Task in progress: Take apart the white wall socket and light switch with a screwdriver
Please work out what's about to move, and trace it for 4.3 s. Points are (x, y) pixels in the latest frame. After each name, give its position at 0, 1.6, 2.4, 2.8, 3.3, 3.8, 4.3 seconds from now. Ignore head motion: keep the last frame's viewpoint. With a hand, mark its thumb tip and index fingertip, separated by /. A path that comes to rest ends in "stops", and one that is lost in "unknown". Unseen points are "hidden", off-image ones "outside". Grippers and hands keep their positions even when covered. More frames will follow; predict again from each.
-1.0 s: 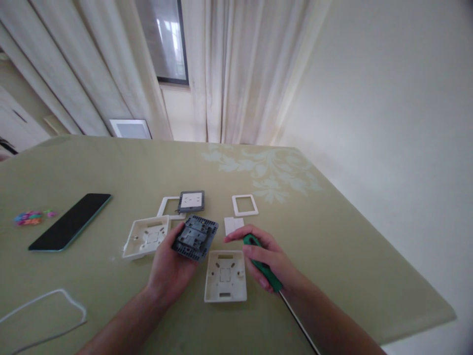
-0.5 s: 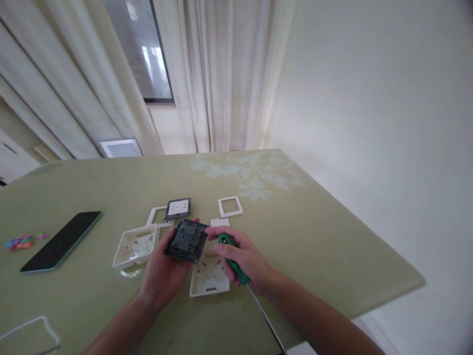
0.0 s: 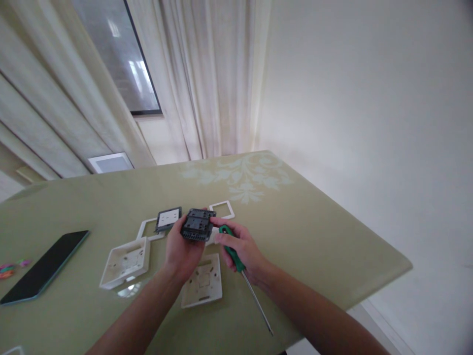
dark grey switch module: (197, 224) (235, 198) (242, 205) (231, 203) (231, 203) (229, 203) (208, 209)
green-handled screwdriver: (243, 271) (256, 233) (259, 226) (258, 226) (267, 218) (254, 228) (239, 232)
white square mounting box: (202, 281) (202, 281) (202, 281) (228, 283) (235, 227) (228, 227) (207, 233)
white square cover frame: (222, 211) (222, 211) (222, 211) (222, 211) (222, 211) (222, 211) (187, 216)
left hand: (188, 216)/(199, 204) (218, 184)/(221, 186) (208, 253)/(212, 233) (220, 302)/(233, 258) (231, 238)/(233, 220) (222, 236)/(224, 221) (204, 240)/(207, 224)
right hand: (214, 234)/(210, 219) (249, 199)/(244, 193) (247, 198)/(247, 200) (251, 195)/(250, 196) (263, 191)/(262, 192) (234, 205)/(235, 200) (212, 213)/(213, 206)

